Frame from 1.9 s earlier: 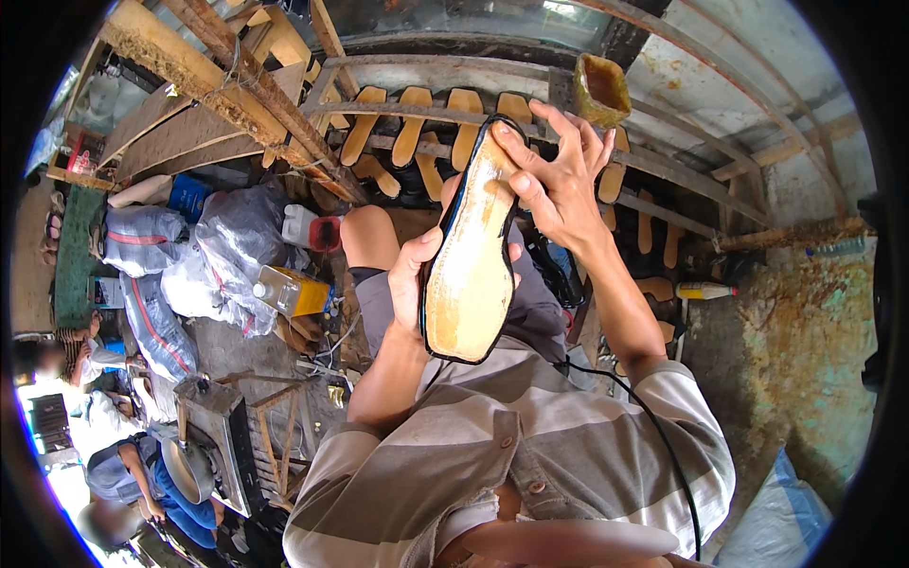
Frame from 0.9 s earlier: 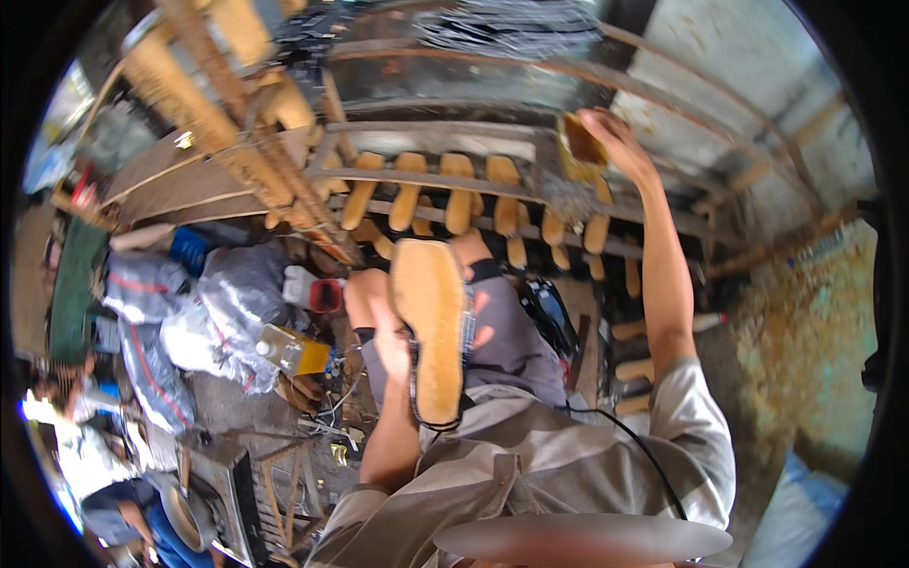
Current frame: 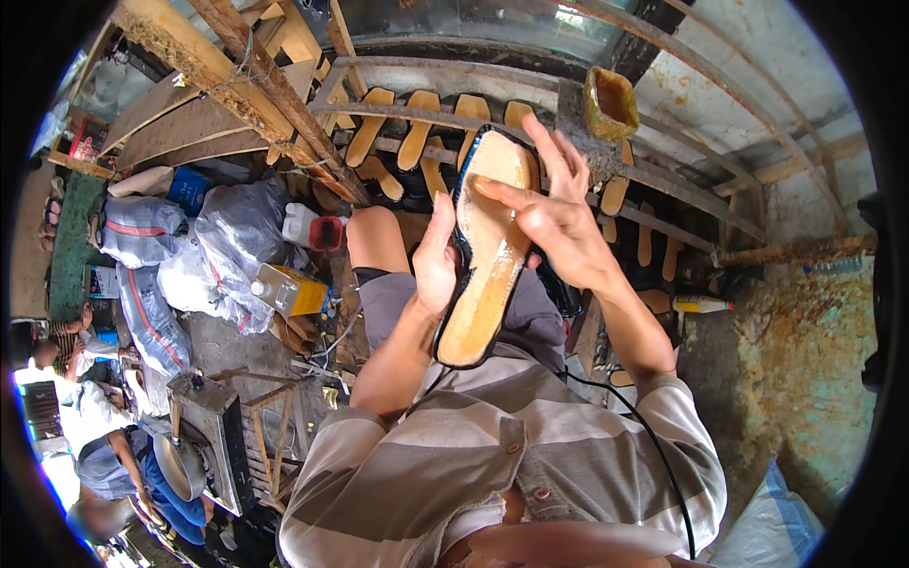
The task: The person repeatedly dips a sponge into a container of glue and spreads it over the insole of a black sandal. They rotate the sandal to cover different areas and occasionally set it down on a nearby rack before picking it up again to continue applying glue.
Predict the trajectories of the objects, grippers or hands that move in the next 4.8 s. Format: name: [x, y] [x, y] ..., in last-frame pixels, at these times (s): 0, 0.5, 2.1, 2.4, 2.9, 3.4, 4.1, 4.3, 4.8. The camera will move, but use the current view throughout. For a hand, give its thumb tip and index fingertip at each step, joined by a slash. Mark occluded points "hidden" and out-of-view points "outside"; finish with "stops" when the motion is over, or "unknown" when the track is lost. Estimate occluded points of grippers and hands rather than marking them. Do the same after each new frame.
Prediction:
black sandal with tan insole: [486, 244] [465, 238] [441, 257] [425, 236] [449, 218] [657, 201] hidden hidden hidden
black sandal with tan insole: hidden hidden hidden hidden hidden [379, 256] [453, 246] [470, 249] [506, 235]
left hand: [428, 191]/[506, 181] [409, 166]/[483, 149] [405, 180]/[467, 177] [381, 172]/[439, 168] [399, 231]/[412, 181] [326, 243]/[338, 207] [396, 201]/[452, 180] [416, 205]/[466, 181] [461, 177]/[515, 161]
right hand: [531, 215]/[495, 184] [494, 277]/[468, 241] [487, 226]/[463, 188] [438, 303]/[431, 259] [478, 312]/[513, 222] [634, 239]/[674, 226] [619, 142]/[608, 123] [594, 92]/[610, 101] [672, 151]/[620, 153]

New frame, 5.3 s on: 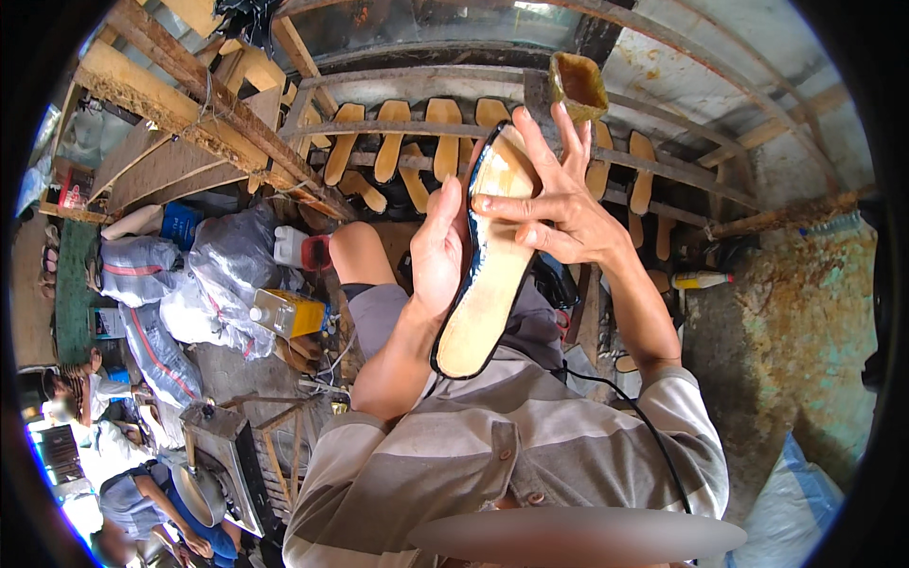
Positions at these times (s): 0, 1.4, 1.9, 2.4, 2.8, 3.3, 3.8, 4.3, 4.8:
black sandal with tan insole: [487, 253] [457, 240] [452, 225] [449, 225] [448, 215] [424, 233] [481, 245] [459, 222] [485, 237]
left hand: [444, 179]/[495, 154] [409, 203]/[466, 168] [410, 174]/[436, 138] [415, 160]/[438, 131] [405, 160]/[427, 134] [380, 195]/[400, 157] [409, 223]/[495, 207] [419, 212]/[463, 181] [445, 221]/[500, 189]
right hand: [512, 243]/[482, 205] [623, 123]/[620, 107] [619, 199]/[561, 181] [474, 283]/[454, 229] [464, 328]/[452, 272] [463, 304]/[451, 250] [549, 84]/[557, 80] [629, 100]/[594, 105] [528, 189]/[498, 163]

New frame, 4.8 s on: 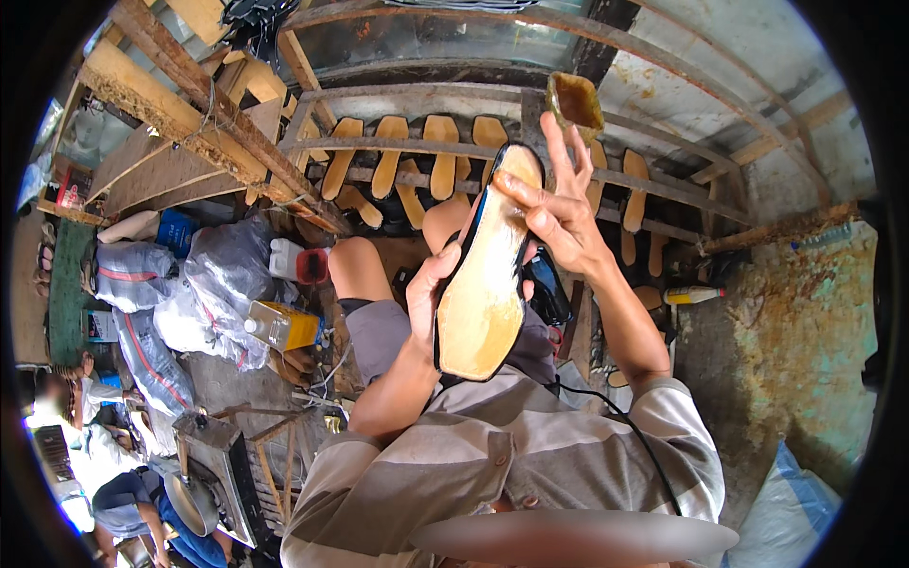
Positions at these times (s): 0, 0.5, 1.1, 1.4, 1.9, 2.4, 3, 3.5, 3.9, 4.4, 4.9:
black sandal with tan insole: [487, 264] [485, 241] [466, 272] [439, 239] [481, 257] [573, 276] [666, 190] [667, 200] stops
stack of dark fabric pieces with white dashes: outside outside outside outside outside outside outside outside outside [322, 283] [342, 368]
left hand: [444, 243]/[498, 211] [438, 208]/[485, 189] [425, 240]/[474, 212] [401, 219]/[441, 190] [462, 218]/[490, 199] [485, 242]/[511, 260] [393, 238]/[407, 231] [342, 21]/outside outside [294, 342]/[269, 205] [355, 390]/[340, 371]
right hand: [525, 212]/[496, 185] [476, 322]/[453, 284] [507, 214]/[480, 183] [463, 358]/[436, 319] [470, 319]/[465, 269] [597, 306]/[622, 262] [653, 208]/[678, 208] [592, 265]/[615, 240] [576, 249]/[597, 208] [549, 279]/[551, 232] [506, 275]/[502, 230]

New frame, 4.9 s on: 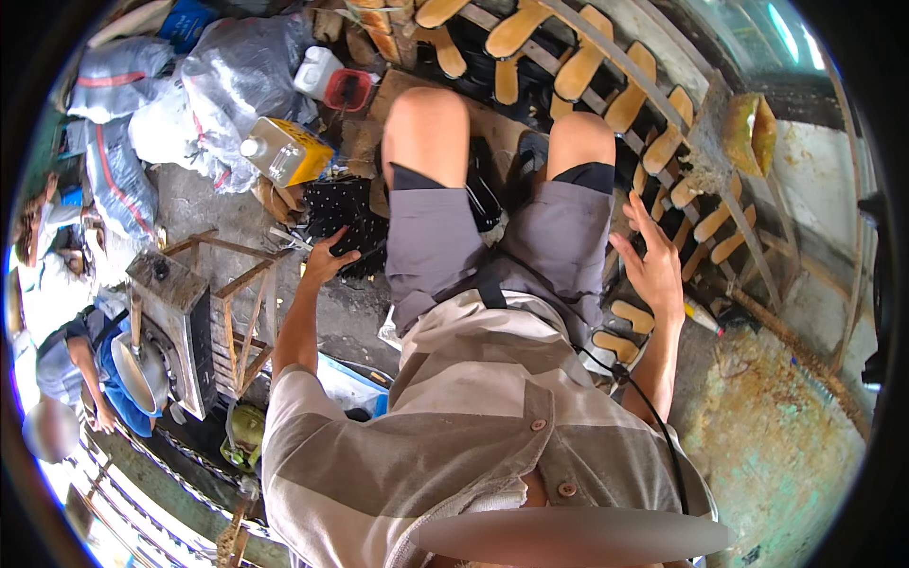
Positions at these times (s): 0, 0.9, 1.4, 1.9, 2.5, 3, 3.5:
stack of glossy black soles: [483, 185] [473, 182] [487, 172] [626, 170] [656, 49] outside [463, 161]
left hand: [356, 254]/[344, 225] [481, 187]/[454, 194] [492, 169]/[463, 167] [519, 180]/[519, 112] [602, 3]/[597, 20] outside [446, 150]/[455, 167]
right hand: [616, 237]/[638, 192] [679, 265]/[716, 239] [654, 245]/[684, 220] [527, 253]/[639, 155] [631, 243]/[721, 191] [638, 267]/[646, 241] [567, 208]/[599, 220]

